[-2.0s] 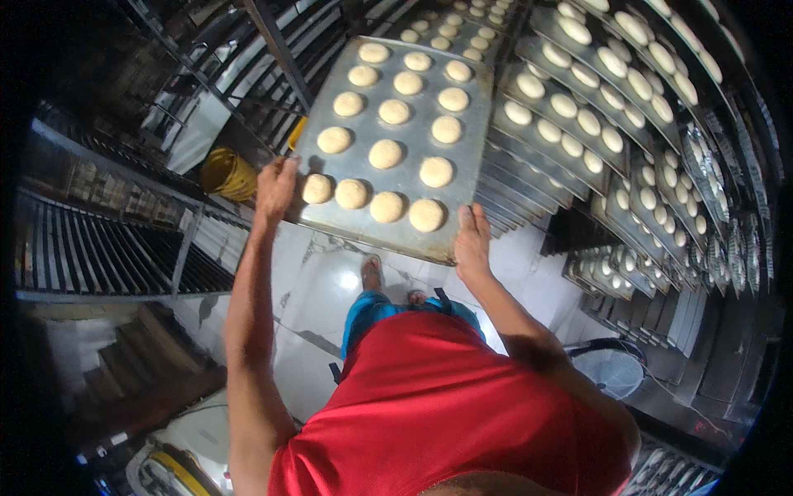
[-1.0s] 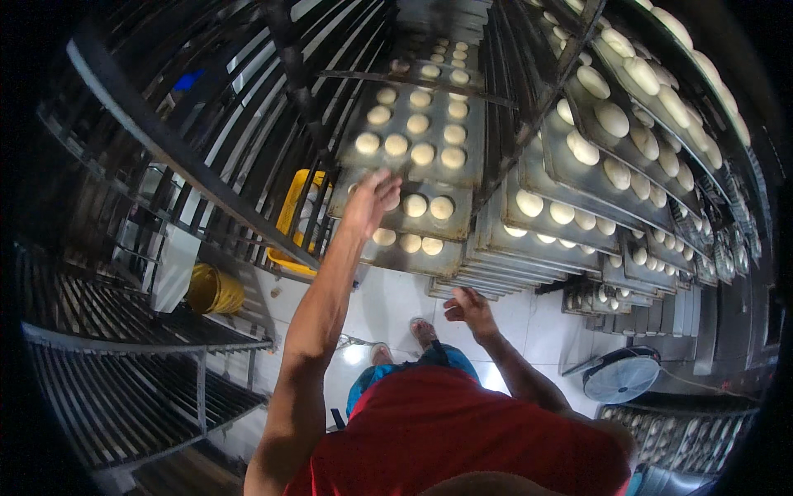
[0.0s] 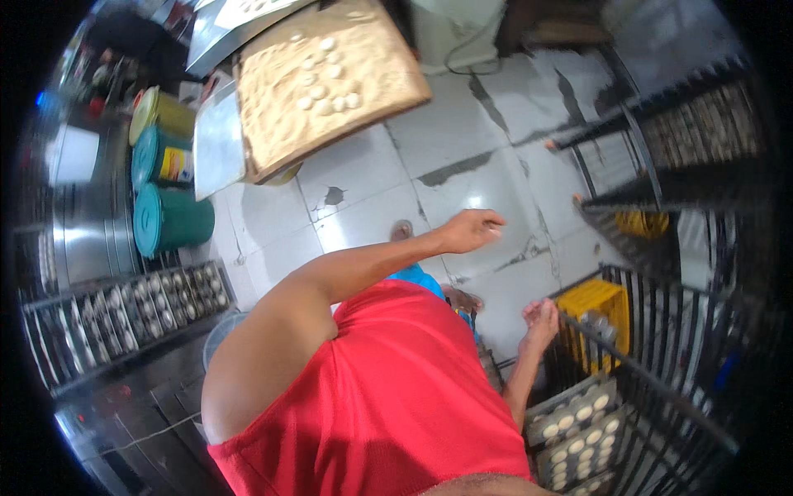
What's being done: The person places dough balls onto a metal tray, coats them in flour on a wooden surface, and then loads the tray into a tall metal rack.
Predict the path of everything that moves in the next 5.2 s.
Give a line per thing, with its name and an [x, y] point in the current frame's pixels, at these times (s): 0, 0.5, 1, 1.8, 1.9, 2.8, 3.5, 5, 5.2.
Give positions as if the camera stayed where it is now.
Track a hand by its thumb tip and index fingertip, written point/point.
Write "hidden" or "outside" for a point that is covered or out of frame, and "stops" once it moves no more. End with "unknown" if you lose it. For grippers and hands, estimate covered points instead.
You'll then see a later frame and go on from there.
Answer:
round dough ball: [305, 104] [305, 104] [314, 104] [287, 104] [286, 103] [274, 85] [274, 85] [283, 90] [285, 92]
round dough ball: hidden hidden hidden hidden hidden [342, 66] [342, 66] [348, 79] [354, 78]
left hand: [497, 234]/[501, 223] [318, 156]/[314, 148] [317, 116]/[312, 99] [287, 111]/[288, 96] [285, 106]/[286, 91] [295, 118]/[297, 104] [317, 86]/[323, 73] [290, 101]/[290, 92] [292, 102]/[293, 96]
right hand: [546, 302]/[543, 298] [374, 134]/[380, 124] [328, 100]/[328, 86] [306, 130]/[303, 112] [307, 129]/[303, 111] [328, 124]/[328, 108] [330, 101]/[329, 91] [350, 85]/[347, 72] [351, 76]/[357, 72]

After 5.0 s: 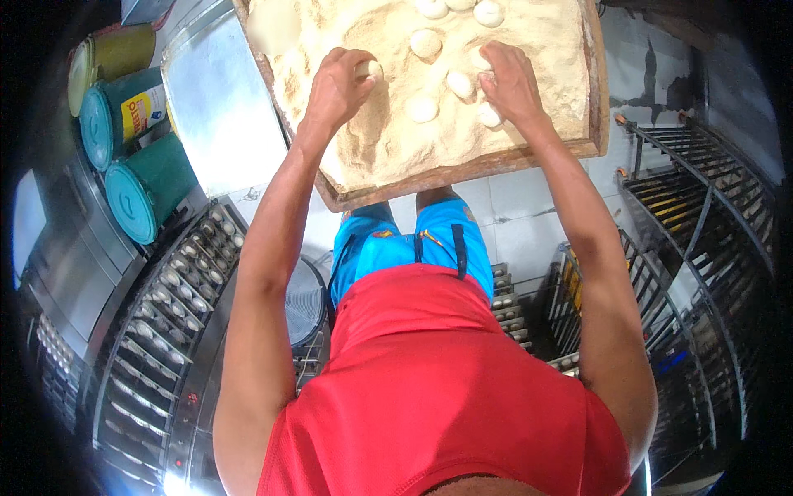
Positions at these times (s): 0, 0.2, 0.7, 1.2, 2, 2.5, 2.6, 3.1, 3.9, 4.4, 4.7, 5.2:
round dough ball: [425, 43] [425, 43] [432, 44] [385, 100] [222, 174] [209, 168] stops
round dough ball: [369, 71] [376, 76] [363, 92] [349, 110] [205, 184] [233, 177] [247, 173] [243, 170] [244, 151] stops
round dough ball: [460, 84] [460, 84] [460, 80] [465, 84] [235, 170] [231, 165] [230, 164] [226, 158] stops
round dough ball: [482, 58] [488, 55] [476, 86] [493, 92] [243, 164] [269, 158] [273, 160] [268, 159] [267, 140] stops
round dough ball: [491, 114] [491, 114] [491, 114] [491, 114] [491, 114] [491, 114] [491, 114] [491, 114] [491, 114] [491, 114] [491, 114] [467, 114]
round dough ball: [513, 114] [513, 114] [513, 114] [513, 114] [513, 114] [513, 114] [513, 114] [513, 114] [513, 114] [513, 114] [522, 114] [485, 121]
left hand: [370, 76]/[366, 54] [376, 80]/[374, 64] [436, 47]/[419, 30] [383, 110]/[379, 87] [219, 174]/[219, 166] [246, 174]/[246, 156] [258, 171]/[260, 152] [276, 203]/[263, 171] [269, 194]/[253, 166] [260, 173]/[244, 142] [395, 144]/[401, 120] [466, 124]/[472, 107]
right hand: [484, 71]/[483, 46] [489, 56]/[494, 44] [461, 88]/[473, 72] [472, 89]/[478, 77] [239, 171]/[241, 154] [270, 165]/[273, 146] [276, 163]/[275, 144] [280, 187]/[269, 162] [297, 172]/[317, 151] [331, 172]/[338, 146] [521, 112]/[540, 107] [479, 114]/[491, 112]

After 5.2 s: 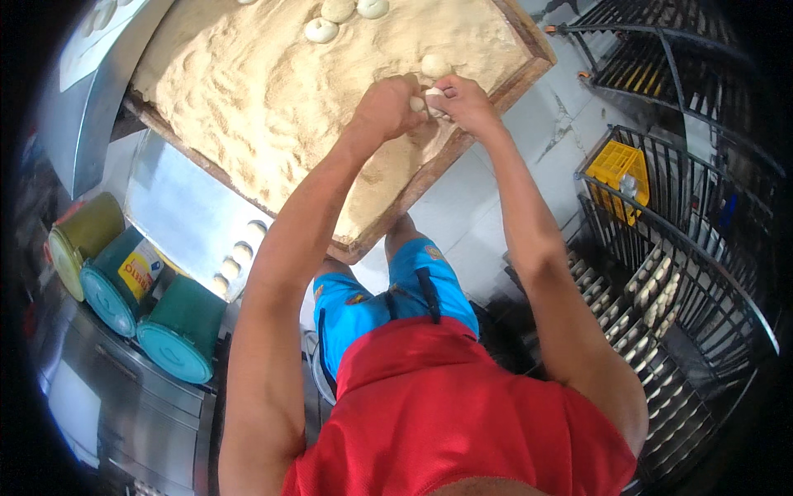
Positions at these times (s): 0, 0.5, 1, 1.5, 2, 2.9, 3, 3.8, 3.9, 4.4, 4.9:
round dough ball: [435, 64] [435, 64] [435, 64] [435, 64] [430, 70] [425, 64] [424, 66] [409, 95] stops
round dough ball: [416, 103] [327, 85] [276, 118] [270, 114] [263, 110] [263, 110] [270, 112] [263, 109] [263, 109] [263, 109] [271, 109]
round dough ball: [436, 100] [349, 76] [338, 79] [338, 83] [338, 88] [338, 88] [338, 88] [338, 88] [338, 88] [337, 77] [339, 77]
left hand: [421, 113]/[416, 94] [339, 93]/[331, 76] [288, 129]/[275, 96] [302, 153]/[298, 117] [258, 123]/[246, 107] [318, 147]/[311, 123] [285, 123]/[276, 101] [361, 125]/[359, 95] [376, 139]/[376, 110] [348, 172]/[340, 151] [275, 110]/[256, 98]
right hand: [427, 97]/[437, 89] [348, 86]/[350, 64] [342, 86]/[346, 59] [337, 128]/[326, 102] [421, 76]/[428, 51] [427, 69]/[435, 47] [431, 66]/[439, 46] [409, 103]/[413, 78] [406, 107]/[407, 82] [347, 79]/[345, 60] [351, 77]/[353, 58]

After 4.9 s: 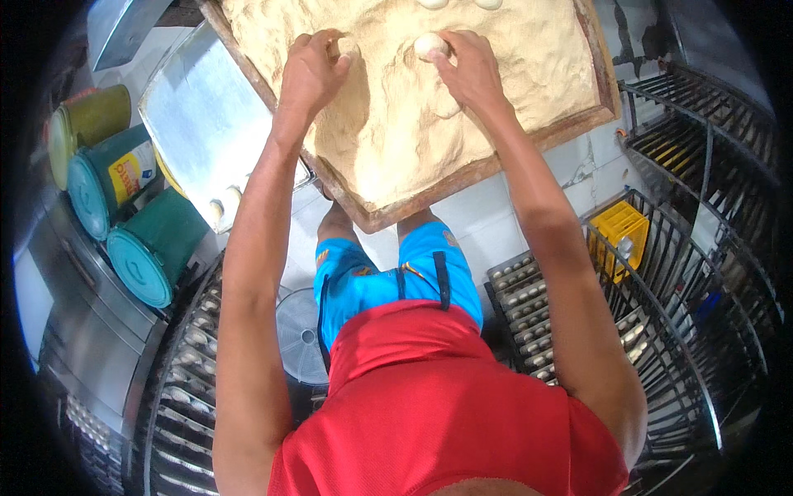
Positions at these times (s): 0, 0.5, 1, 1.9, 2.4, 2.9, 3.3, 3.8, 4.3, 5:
round dough ball: [445, 104] [445, 104] [447, 104] [204, 181] [198, 185] stops
round dough ball: [487, 93] [487, 93] [480, 95] [228, 167] [183, 158] stops
round dough ball: [344, 50] [400, 91] [299, 129] [200, 188] [184, 182] [166, 137] stops
round dough ball: [430, 47] [512, 80] [503, 97] [224, 170] [176, 147] [175, 135] [164, 125] [152, 113] stops
left hand: [349, 53]/[332, 33] [421, 103]/[420, 88] [440, 115]/[448, 91] [211, 180]/[204, 172] [188, 180]/[189, 167] [170, 135]/[163, 128] [201, 193]/[192, 184] [227, 180]/[209, 156] [442, 19]/outside outside
right hand: [437, 52]/[444, 35] [509, 63]/[505, 54] [484, 99]/[497, 85] [243, 165]/[243, 141] [191, 145]/[196, 129] [196, 124]/[202, 102] [172, 91]/[171, 77] [324, 40]/[341, 12] outside [408, 3]/outside

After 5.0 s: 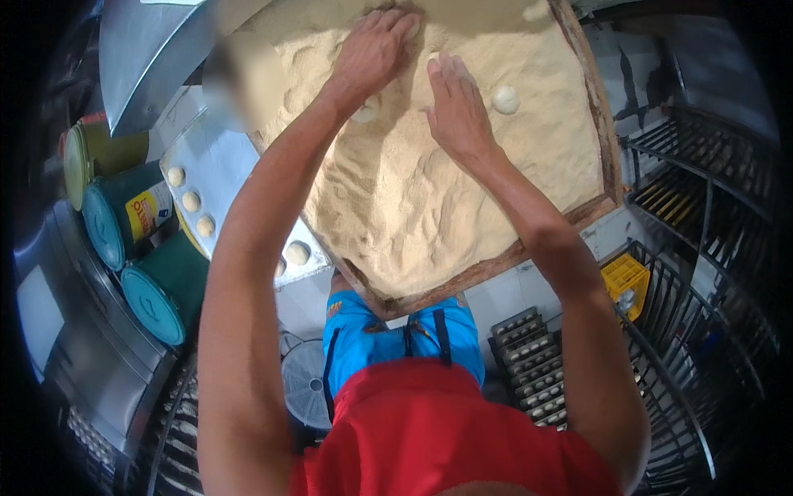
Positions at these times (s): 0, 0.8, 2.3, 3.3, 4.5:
round dough ball: [437, 62] [466, 125] [449, 122] [467, 73] hidden
round dough ball: [364, 109] [369, 141] [355, 145] hidden [258, 237]
round dough ball: [464, 76] [450, 58] [450, 58] [450, 58] [270, 177]
left hand: [411, 48]/[417, 19] [370, 154]/[379, 122] [353, 148]/[339, 117] [362, 56]/[349, 49] [266, 227]/[265, 214]
right hand: [430, 101]/[436, 64] [458, 132]/[461, 103] [443, 135]/[446, 104] [460, 55]/[468, 52] [266, 176]/[268, 158]

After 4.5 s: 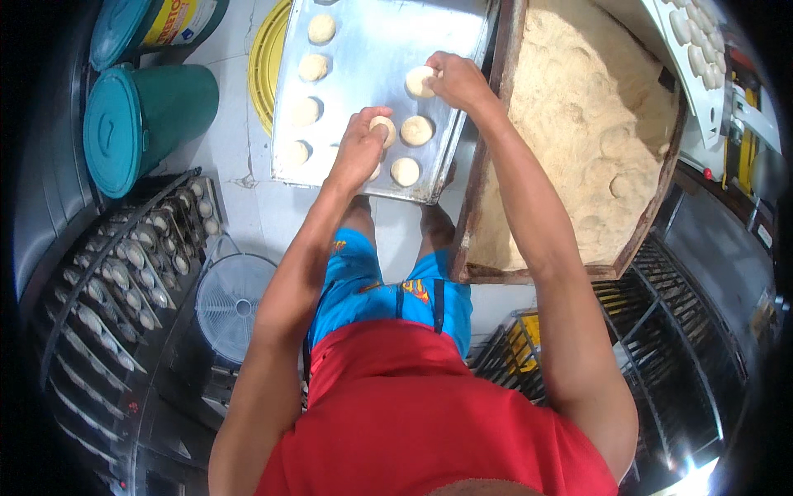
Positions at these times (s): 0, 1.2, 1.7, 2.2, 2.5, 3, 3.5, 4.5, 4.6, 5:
white octagonal board with dough balls: [691, 43] [691, 43] [691, 43] [691, 43] [691, 43] [691, 43] [696, 23] [736, 174] [739, 181] [722, 145]
round dough ball: [382, 130] [437, 42] stops
round dough ball: [623, 186] [623, 186] [612, 171] [463, 44] outside stops
left hand: [388, 126]/[383, 110] [417, 50]/[410, 38] [484, 154]/[489, 138] [393, 187]/[388, 170] [308, 201]/[299, 188] [355, 182]/[348, 165] [543, 202]/[544, 185] [661, 52]/[673, 62] [662, 41]/[673, 49] [616, 51]/[610, 42]
right hand: [423, 79]/[431, 65] [478, 37]/[495, 17] [604, 173]/[613, 172] [460, 44]/[474, 26] outside [649, 92]/[639, 85] [703, 112]/[699, 110] [712, 240]/[707, 237] [710, 240]/[704, 238] [687, 199]/[682, 201]

